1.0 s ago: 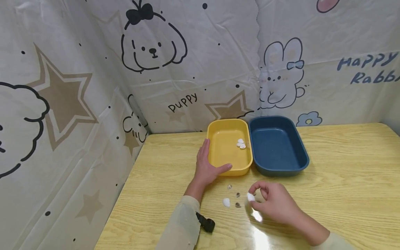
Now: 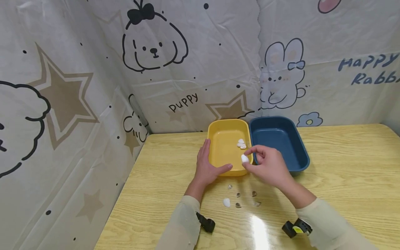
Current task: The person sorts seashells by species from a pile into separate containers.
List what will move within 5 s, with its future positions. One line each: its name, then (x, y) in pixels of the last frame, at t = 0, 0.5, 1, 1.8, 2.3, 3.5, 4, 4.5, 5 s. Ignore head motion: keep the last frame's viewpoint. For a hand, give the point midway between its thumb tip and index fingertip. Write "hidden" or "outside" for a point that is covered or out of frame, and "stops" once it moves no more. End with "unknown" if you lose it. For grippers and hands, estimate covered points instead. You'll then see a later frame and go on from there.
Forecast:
white ribbed seashell: (244, 159) (239, 142) (235, 134) (232, 135) hidden (230, 154) stops
right hand: (243, 159) (237, 144) (234, 135) (231, 135) (231, 134) (235, 142) (234, 157) (232, 180) (227, 192)

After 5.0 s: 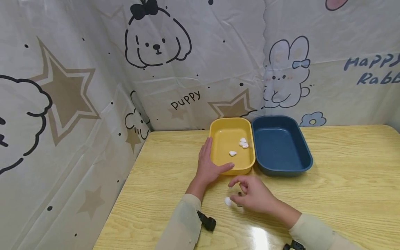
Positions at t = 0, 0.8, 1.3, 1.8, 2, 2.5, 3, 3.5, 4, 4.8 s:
white ribbed seashell: (227, 201) (227, 201) (228, 203) (228, 205) (229, 203) (230, 194) (232, 178) (229, 162) (229, 141) (231, 134)
right hand: (229, 191) (227, 200) (227, 202) (228, 204) (228, 202) (230, 193) (231, 178) (229, 162) (230, 143) (231, 134)

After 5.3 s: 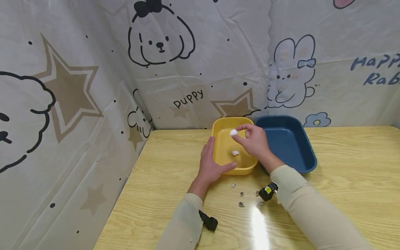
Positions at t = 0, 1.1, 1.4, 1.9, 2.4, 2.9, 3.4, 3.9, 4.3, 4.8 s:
white ribbed seashell: (233, 133) (248, 157) stops
right hand: (233, 133) (237, 131) (239, 132) (244, 141) (249, 157) (254, 175) (257, 185) (256, 190) stops

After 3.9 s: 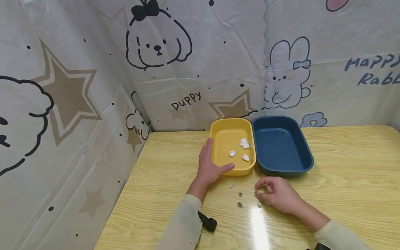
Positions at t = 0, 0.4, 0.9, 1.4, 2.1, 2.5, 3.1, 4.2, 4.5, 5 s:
small grey spiral seashell: (256, 194) (256, 193) (256, 193) (257, 192) (257, 177) (258, 159) (257, 135) (263, 132) (260, 145) (260, 145)
right hand: (254, 190) (253, 191) (254, 192) (255, 192) (256, 176) (256, 160) (255, 136) (262, 132) stops

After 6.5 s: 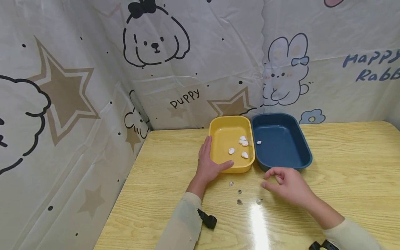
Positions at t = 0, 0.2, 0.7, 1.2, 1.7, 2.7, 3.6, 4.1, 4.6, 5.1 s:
small grey spiral seashell: (259, 201) (259, 201) (259, 201) (256, 200) (255, 198) (256, 190) (258, 153) (264, 136) (265, 130) (268, 132)
right hand: (260, 180) (260, 189) (259, 203) (256, 200) (252, 197) (254, 189) (256, 154) (260, 137) (262, 129) (266, 131)

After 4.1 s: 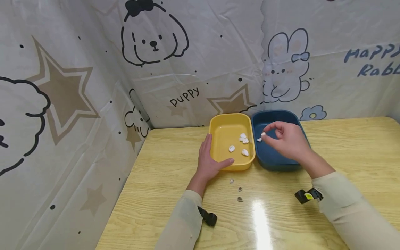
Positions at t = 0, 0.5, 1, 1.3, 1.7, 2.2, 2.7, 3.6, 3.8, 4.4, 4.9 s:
small grey spiral seashell: (264, 134) (265, 128) (268, 129) (267, 129) (260, 144) stops
right hand: (260, 135) (262, 127) (266, 128) (265, 129) (266, 128) (263, 128) (257, 141) (246, 173) (244, 179) (240, 186) (239, 188)

